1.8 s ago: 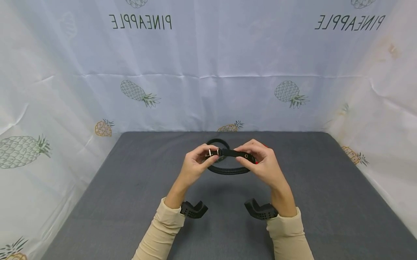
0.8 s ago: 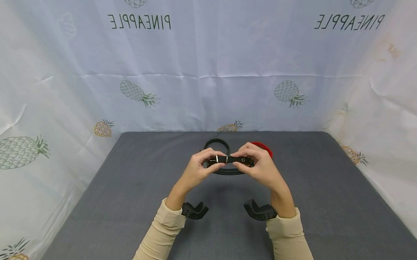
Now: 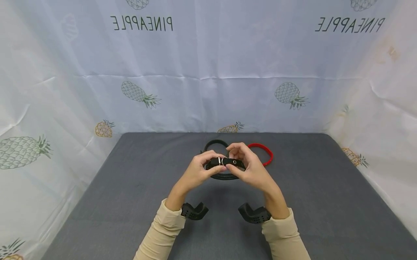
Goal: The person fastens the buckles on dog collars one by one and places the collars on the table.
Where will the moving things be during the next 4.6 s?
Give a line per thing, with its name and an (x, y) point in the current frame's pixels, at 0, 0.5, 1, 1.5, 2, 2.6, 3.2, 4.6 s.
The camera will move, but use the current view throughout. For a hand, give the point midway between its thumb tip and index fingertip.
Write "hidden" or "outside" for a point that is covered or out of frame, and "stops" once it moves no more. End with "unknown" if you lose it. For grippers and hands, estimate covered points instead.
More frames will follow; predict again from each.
left hand: (227, 166) (223, 154) (219, 155) (222, 156) (221, 156) (208, 148) (209, 146) (221, 158)

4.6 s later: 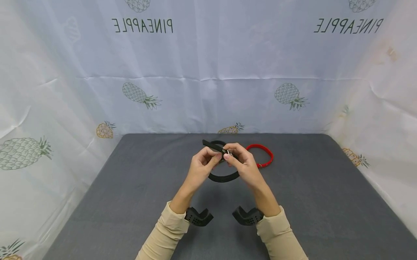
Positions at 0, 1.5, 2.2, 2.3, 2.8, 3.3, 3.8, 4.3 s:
right hand: (223, 154) (222, 159) (224, 157) (225, 156) (228, 152) (230, 151) (234, 148) (230, 149)

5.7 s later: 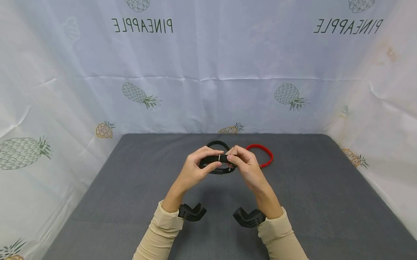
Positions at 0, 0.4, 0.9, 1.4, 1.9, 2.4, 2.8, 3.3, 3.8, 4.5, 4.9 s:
black dog collar with silver buckle: (218, 164) (218, 164) (218, 164) (218, 164) (219, 164) (217, 160) (216, 159) (213, 157) (204, 155) (190, 154) (188, 149)
left hand: (222, 161) (222, 161) (222, 160) (220, 158) (221, 159) (212, 150) (209, 149) (207, 149) (187, 145) (163, 140) (161, 140)
right hand: (230, 161) (231, 160) (227, 156) (230, 159) (229, 161) (234, 154) (232, 158) (228, 157) (216, 155) (192, 162) (188, 159)

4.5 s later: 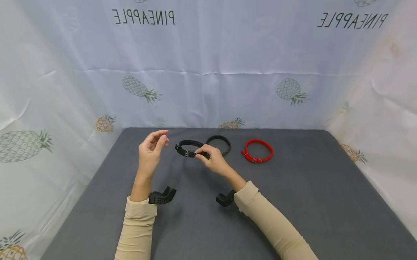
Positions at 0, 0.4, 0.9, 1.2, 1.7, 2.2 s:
right hand: (194, 156) (189, 154) (184, 154) (182, 155) stops

